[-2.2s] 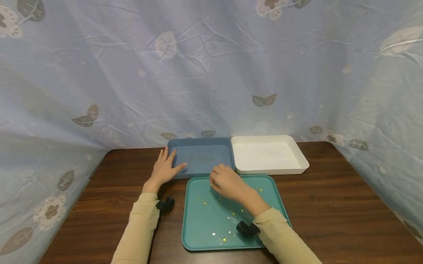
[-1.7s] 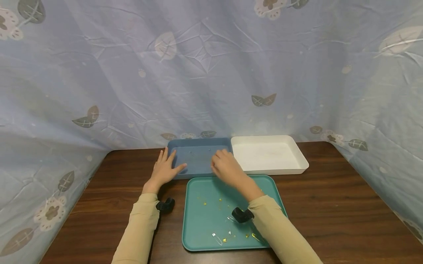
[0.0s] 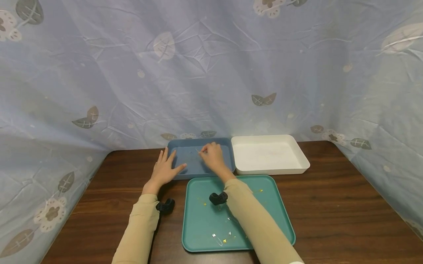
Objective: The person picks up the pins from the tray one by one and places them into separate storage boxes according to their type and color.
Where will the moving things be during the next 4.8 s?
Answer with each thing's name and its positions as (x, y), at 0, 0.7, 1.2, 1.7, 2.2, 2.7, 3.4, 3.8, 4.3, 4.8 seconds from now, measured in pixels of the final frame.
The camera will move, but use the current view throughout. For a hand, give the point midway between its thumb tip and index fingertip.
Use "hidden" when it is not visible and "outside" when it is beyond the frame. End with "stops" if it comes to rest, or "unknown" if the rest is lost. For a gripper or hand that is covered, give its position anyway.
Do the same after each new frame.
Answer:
silver safety pin: (197, 152) (188, 156) stops
right hand: (200, 153) (201, 152) (207, 154) (213, 159) (220, 165) (226, 178) (233, 208) (235, 221) (235, 220) (232, 217)

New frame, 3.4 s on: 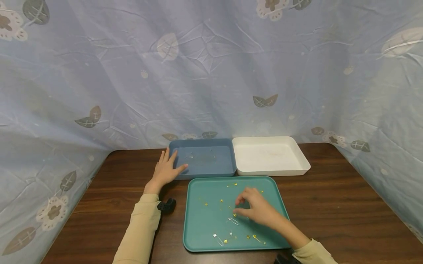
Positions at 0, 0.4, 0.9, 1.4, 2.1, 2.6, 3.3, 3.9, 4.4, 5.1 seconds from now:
silver safety pin: (233, 221) (233, 221) (232, 222) (228, 217) (220, 200) (213, 184) (205, 162) (204, 151) (203, 147) (200, 155)
right hand: (234, 209) (236, 221) (236, 220) (234, 217) (224, 199) (216, 183) (208, 164) (206, 153) (205, 150) (205, 148)

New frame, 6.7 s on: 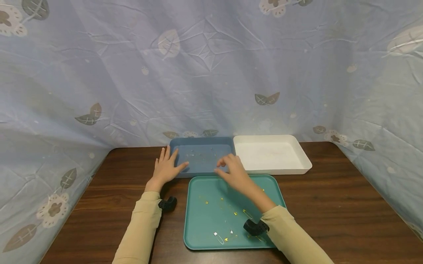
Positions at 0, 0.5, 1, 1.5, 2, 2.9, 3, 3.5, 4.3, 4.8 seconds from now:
silver safety pin: (229, 228) (229, 228) (229, 228) (229, 228) (229, 226) (219, 218) (218, 214) (208, 194) (206, 160) (210, 148)
right hand: (215, 168) (216, 187) (220, 210) (226, 223) (229, 225) (223, 216) (222, 213) (213, 195) (210, 162) (214, 149)

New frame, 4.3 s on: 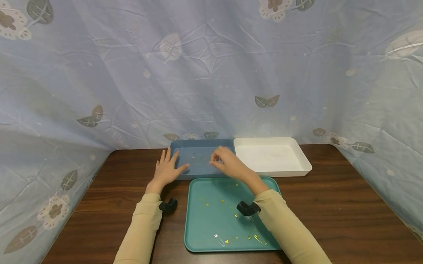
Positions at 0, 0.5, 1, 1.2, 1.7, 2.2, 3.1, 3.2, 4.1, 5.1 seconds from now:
silver safety pin: (207, 162) (211, 149) (215, 145) (217, 144) (221, 144) hidden hidden hidden hidden hidden
right hand: (211, 164) (215, 151) (219, 146) (221, 144) (225, 143) (224, 142) (221, 150) (220, 152) (220, 180) (220, 228)

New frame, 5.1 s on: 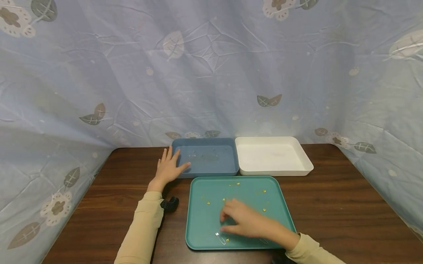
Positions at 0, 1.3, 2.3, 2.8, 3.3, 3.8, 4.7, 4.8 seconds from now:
large silver safety pin: (221, 238) (217, 237) (215, 236) (212, 222) (211, 206) (214, 184) (208, 157) (208, 154)
right hand: (221, 226) (222, 234) (219, 232) (217, 221) (216, 204) (219, 184) (211, 159) (211, 156)

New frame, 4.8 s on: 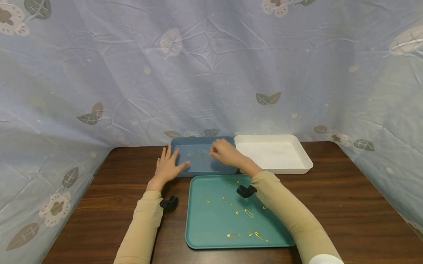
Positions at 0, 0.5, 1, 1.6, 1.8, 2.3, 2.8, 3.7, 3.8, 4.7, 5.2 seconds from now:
large silver safety pin: (207, 153) (205, 143) (201, 139) (199, 149) (199, 149) hidden hidden hidden hidden hidden hidden
right hand: (210, 155) (208, 144) (205, 142) (204, 140) (205, 140) (212, 140) (223, 139) (259, 142) (263, 142) (290, 149) (293, 150)

